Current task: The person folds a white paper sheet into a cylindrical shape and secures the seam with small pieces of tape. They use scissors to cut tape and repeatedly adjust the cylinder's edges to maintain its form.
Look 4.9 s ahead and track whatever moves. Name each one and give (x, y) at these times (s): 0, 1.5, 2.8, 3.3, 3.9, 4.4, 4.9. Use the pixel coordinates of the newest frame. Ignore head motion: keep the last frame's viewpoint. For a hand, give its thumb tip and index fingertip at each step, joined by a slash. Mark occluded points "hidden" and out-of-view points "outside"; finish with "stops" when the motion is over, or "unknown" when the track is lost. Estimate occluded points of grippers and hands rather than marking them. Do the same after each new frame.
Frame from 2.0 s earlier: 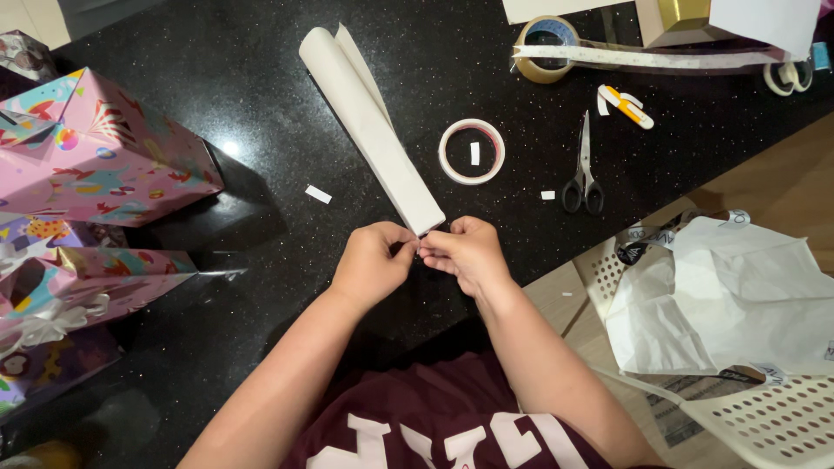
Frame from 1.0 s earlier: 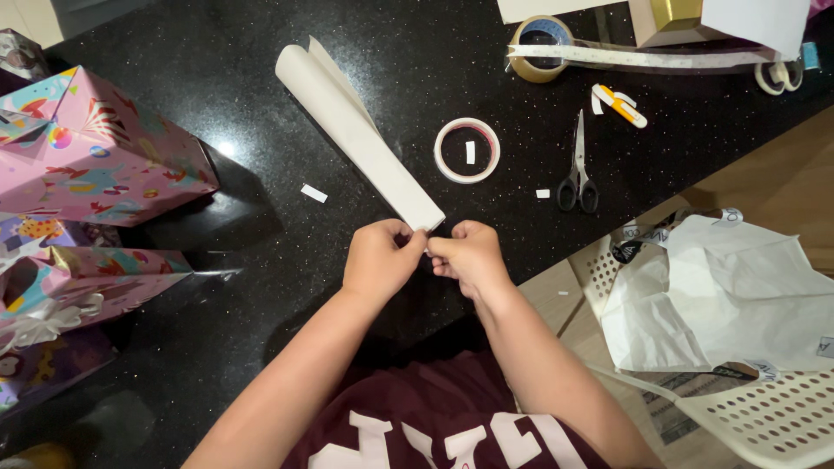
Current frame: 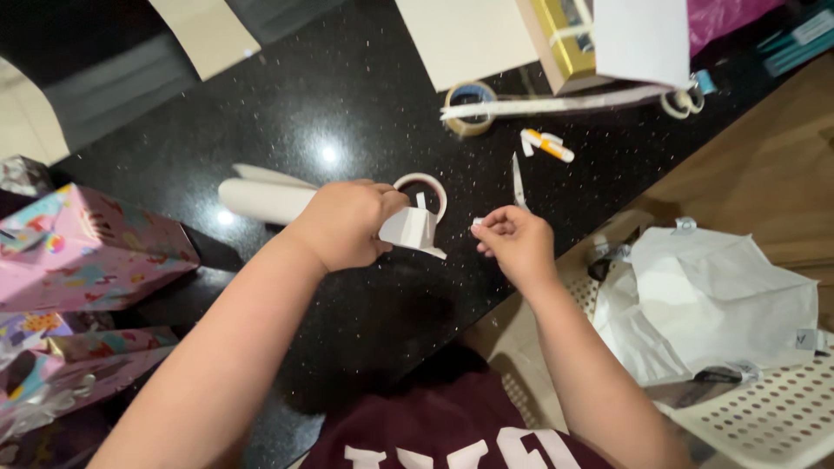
rolled white paper tube: (313, 208) (443, 194) (464, 199) (467, 207) (462, 200) (304, 169) (328, 248)
small white tape backing piece: (478, 223) hidden (482, 252) stops
left hand: (381, 249)/(395, 217) (446, 244)/(444, 187) (466, 252)/(472, 148) (470, 249)/(485, 172) (451, 245)/(462, 137) (444, 251)/(496, 210) (363, 313)/(350, 273)
right hand: (476, 229)/(481, 225) (474, 213)/(483, 148) (491, 202)/(538, 142) (495, 186)/(536, 145) (493, 235)/(491, 188) (419, 258)/(410, 224) (360, 319)/(344, 272)

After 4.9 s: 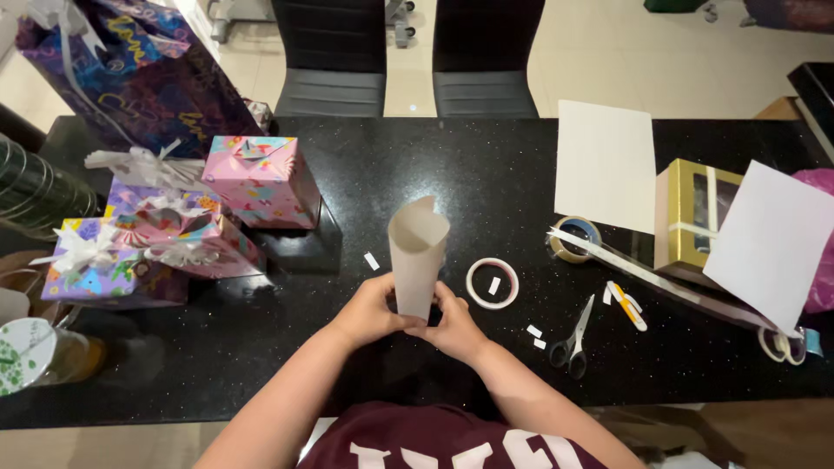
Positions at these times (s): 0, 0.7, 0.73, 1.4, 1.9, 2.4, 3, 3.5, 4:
rolled white paper tube: (417, 261) (439, 277) (438, 275) (434, 271) (430, 275) (420, 291) (426, 307) (415, 312) (418, 300)
left hand: (419, 323)/(424, 287) (413, 319)/(413, 281) (413, 319)/(412, 281) (407, 310)/(398, 266) (403, 311)/(401, 269) (404, 324)/(408, 276) (422, 323)/(409, 288) (431, 312)/(416, 299) (427, 310)/(412, 295)
right hand: (409, 330)/(416, 286) (421, 322)/(426, 291) (421, 321)/(424, 292) (420, 311)/(413, 288) (412, 321)/(408, 290) (428, 310)/(427, 289) (423, 322)/(426, 311) (419, 311)/(434, 242) (441, 313)/(425, 231)

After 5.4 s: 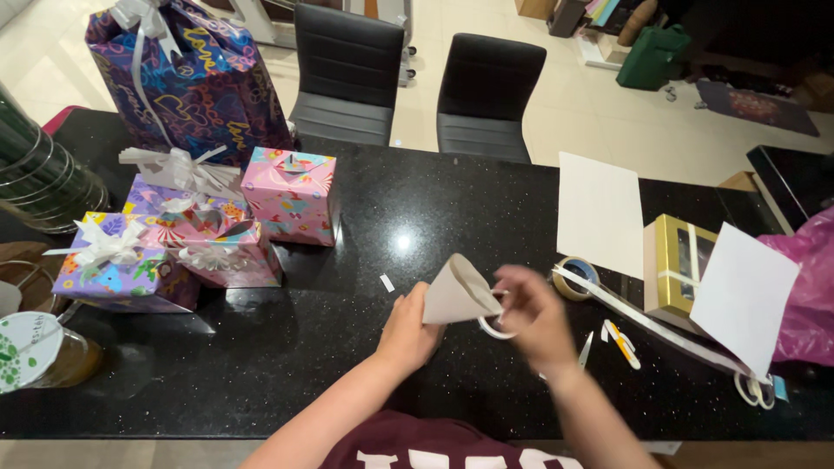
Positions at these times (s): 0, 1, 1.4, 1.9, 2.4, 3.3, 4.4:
rolled white paper tube: (455, 294) (452, 289) (447, 285) (447, 278) (430, 273) (426, 266) (426, 266)
white tape roll with red inner core: (498, 317) (498, 317) (498, 317) (498, 317) (498, 317) (498, 317) (552, 309)
black-handled scissors: (584, 356) (570, 351) (566, 359) (575, 257) (451, 223) (559, 327) (559, 320)
left hand: (444, 314)/(438, 300) (453, 336)/(433, 292) (440, 332)/(431, 290) (451, 313)/(428, 276) (427, 319)/(414, 260) (474, 357)/(498, 322) (541, 335)/(512, 268)
right hand: (498, 310)/(501, 265) (558, 376)/(574, 379) (562, 382)/(573, 372) (550, 299)/(554, 276) (466, 256)/(451, 226) (567, 356)/(567, 332) (558, 344)/(568, 302)

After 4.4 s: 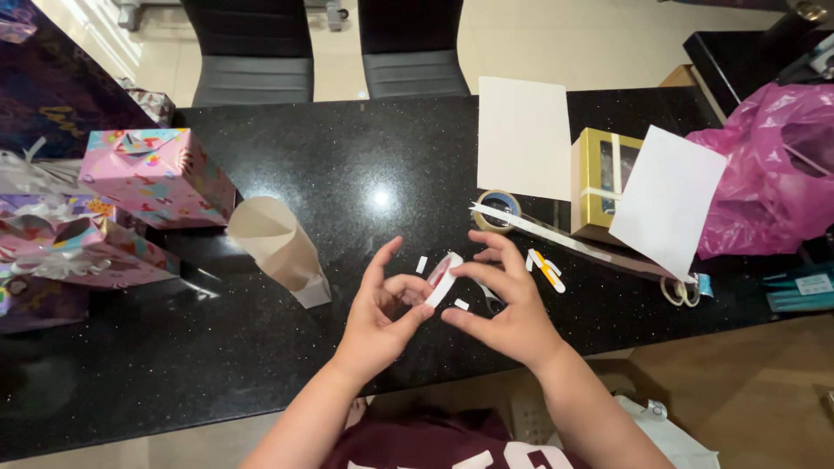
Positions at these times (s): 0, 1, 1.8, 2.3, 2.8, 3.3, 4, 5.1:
white tape roll with red inner core: (440, 280) (460, 280) (402, 338) (405, 321) (434, 295) (454, 314) (458, 325) (425, 318)
black-handled scissors: (489, 294) (489, 294) (489, 294) (489, 294) (489, 294) (489, 294) (489, 294) (506, 286)
long strip of white tape: hidden hidden hidden hidden hidden (473, 285) (472, 269) (441, 243)
left hand: (430, 310)/(398, 238) (422, 265)/(438, 258) (391, 332)/(407, 323) (389, 314)/(395, 315) (424, 283)/(431, 282) (460, 353)/(468, 271) (464, 359)/(480, 261) (428, 348)/(448, 239)
right hand: (449, 318)/(454, 271) (474, 322)/(494, 279) (407, 363)/(405, 340) (415, 342)/(409, 322) (455, 298)/(455, 290) (478, 275)/(476, 277) (489, 238)/(479, 255) (527, 311)/(511, 297)

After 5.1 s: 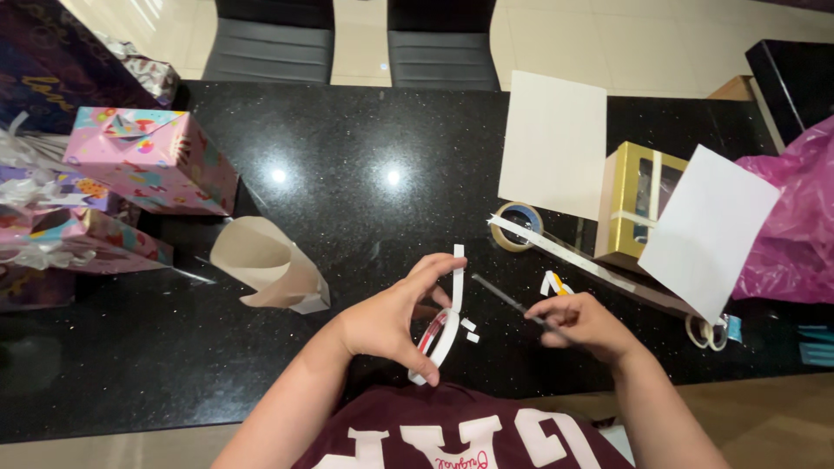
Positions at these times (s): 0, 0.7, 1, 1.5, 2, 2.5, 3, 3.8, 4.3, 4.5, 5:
rolled white paper tube: (271, 266) (271, 266) (271, 266) (271, 266) (271, 266) (271, 266) (271, 266) (223, 286) (69, 334) (69, 334) (78, 341)
white tape roll with red inner core: (434, 345) (444, 358) (448, 356) (423, 314) (388, 309) stops
black-handled scissors: (524, 310) (537, 326) (522, 322) (514, 301) (514, 286) (494, 303) stops
long strip of white tape: (459, 267) (480, 278) (484, 281) (430, 243) (483, 300) (473, 351) (428, 373) (349, 261) (244, 318) (156, 352) (124, 367)
left hand: (435, 384)/(468, 262) (436, 394)/(487, 275) (440, 393)/(492, 279) (430, 342)/(434, 240) (439, 332)/(476, 309) (434, 380)/(464, 361) (397, 410)/(417, 390) (235, 344)/(189, 346) (134, 366)/(97, 386) (73, 392)/(63, 397) (138, 378)/(119, 374)
right hand: (544, 339)/(527, 318) (570, 356)/(545, 334) (551, 336)/(530, 326) (521, 329)/(521, 309) (517, 307)/(507, 294) (479, 334)/(477, 345) (435, 353)/(437, 359) (402, 293)/(379, 278) (297, 340)/(275, 330) (276, 349)/(248, 338) (211, 370)/(152, 324)

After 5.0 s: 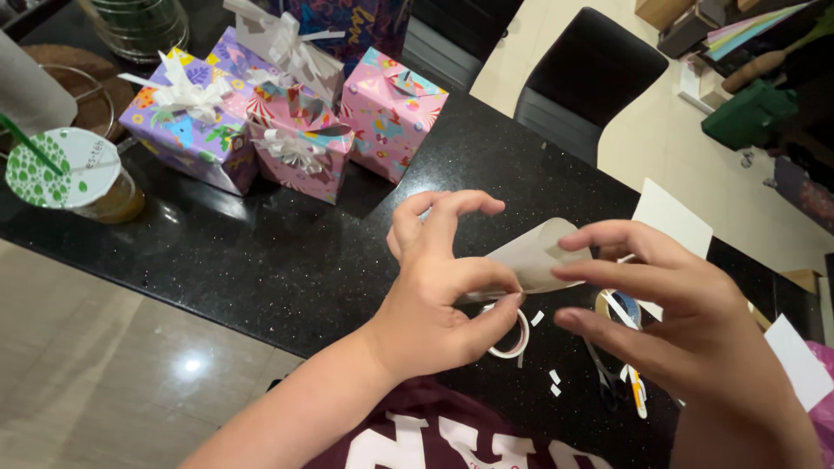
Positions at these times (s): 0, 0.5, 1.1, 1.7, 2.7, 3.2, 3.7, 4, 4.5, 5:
long strip of white tape: (511, 292) (566, 277) (549, 281) (538, 278) (534, 281) (537, 286) (537, 287) (538, 289) (544, 290) hidden
left hand: (514, 304)/(512, 296) (541, 319)/(525, 290) (544, 322)/(519, 294) (533, 304)/(520, 273) (539, 309)/(518, 282) (536, 308)/(527, 299) (531, 304)/(524, 297) (533, 310)/(531, 295) (529, 306)/(529, 292) (509, 312)/(494, 268)
right hand: (571, 324)/(562, 275) (617, 265)/(614, 253) (578, 278)/(572, 261) (571, 271)/(560, 258) (567, 283)/(554, 273) (562, 292)/(553, 279) (574, 276)/(538, 265) (565, 329)/(551, 282) (563, 304)/(570, 285) (555, 316)/(559, 216)

